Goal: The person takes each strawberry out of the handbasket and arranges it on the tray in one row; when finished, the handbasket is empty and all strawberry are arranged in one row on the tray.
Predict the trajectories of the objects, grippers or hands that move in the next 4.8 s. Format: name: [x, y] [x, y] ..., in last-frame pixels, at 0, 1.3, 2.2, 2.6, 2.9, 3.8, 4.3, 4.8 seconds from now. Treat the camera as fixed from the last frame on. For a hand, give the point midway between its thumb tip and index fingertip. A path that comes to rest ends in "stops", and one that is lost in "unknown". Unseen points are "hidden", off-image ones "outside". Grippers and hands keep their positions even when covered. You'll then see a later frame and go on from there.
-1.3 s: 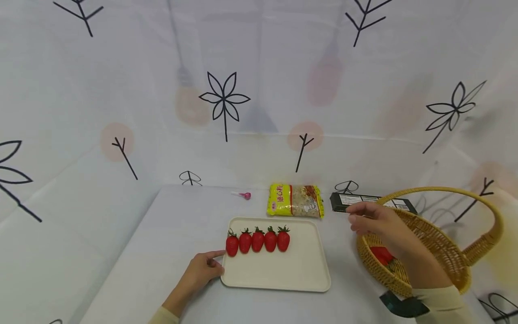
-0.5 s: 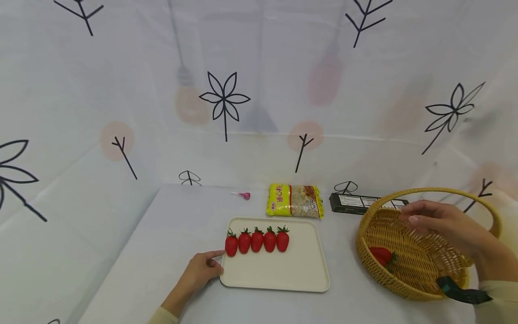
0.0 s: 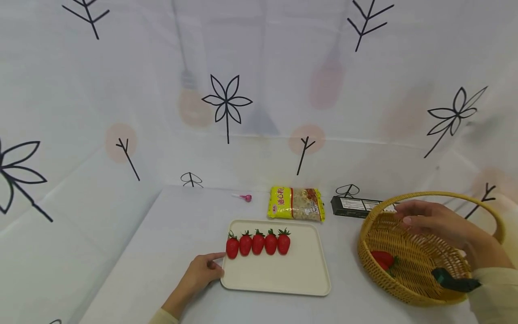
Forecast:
red strawberry: [384, 260] [384, 260] [379, 256] [376, 252] [376, 251] [384, 235] [389, 234] [401, 236]
right hand: [410, 216] [404, 240] [386, 249] [381, 252] [379, 252] [393, 234] [400, 230] [413, 230]

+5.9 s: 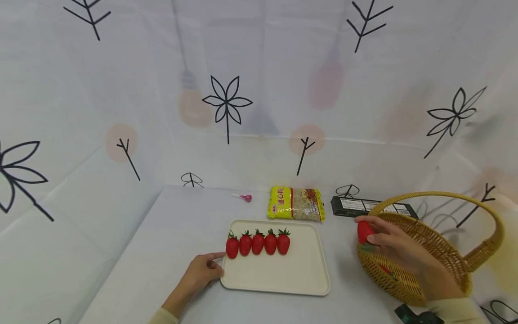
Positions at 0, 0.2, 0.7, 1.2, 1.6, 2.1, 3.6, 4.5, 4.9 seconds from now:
red strawberry: [366, 235] [357, 232] [343, 229] [339, 227] [335, 227] [321, 227] [296, 246] stops
right hand: [371, 229] [363, 226] [352, 222] [346, 220] [340, 218] [329, 220] [306, 243] [374, 241] [410, 229]

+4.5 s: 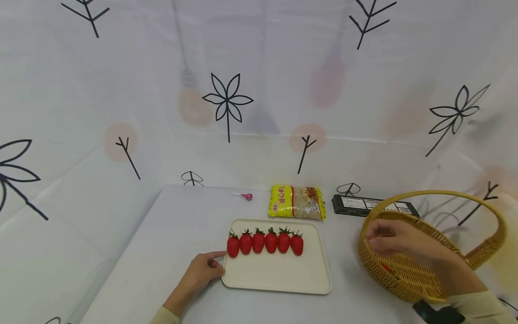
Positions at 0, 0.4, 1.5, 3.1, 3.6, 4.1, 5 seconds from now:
red strawberry: [386, 268] [386, 268] [386, 268] [372, 245] [379, 240] [397, 230] [398, 230]
right hand: [376, 241] [412, 228] [408, 268] [380, 247] [386, 240] [403, 230] [406, 225]

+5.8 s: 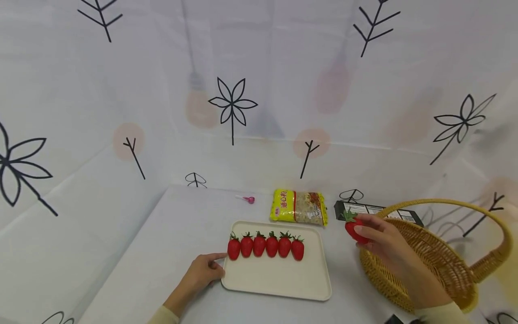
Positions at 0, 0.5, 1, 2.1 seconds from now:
red strawberry: [357, 229] [329, 230] [316, 239] [310, 251]
right hand: [363, 222] [336, 224] [324, 236] [321, 249]

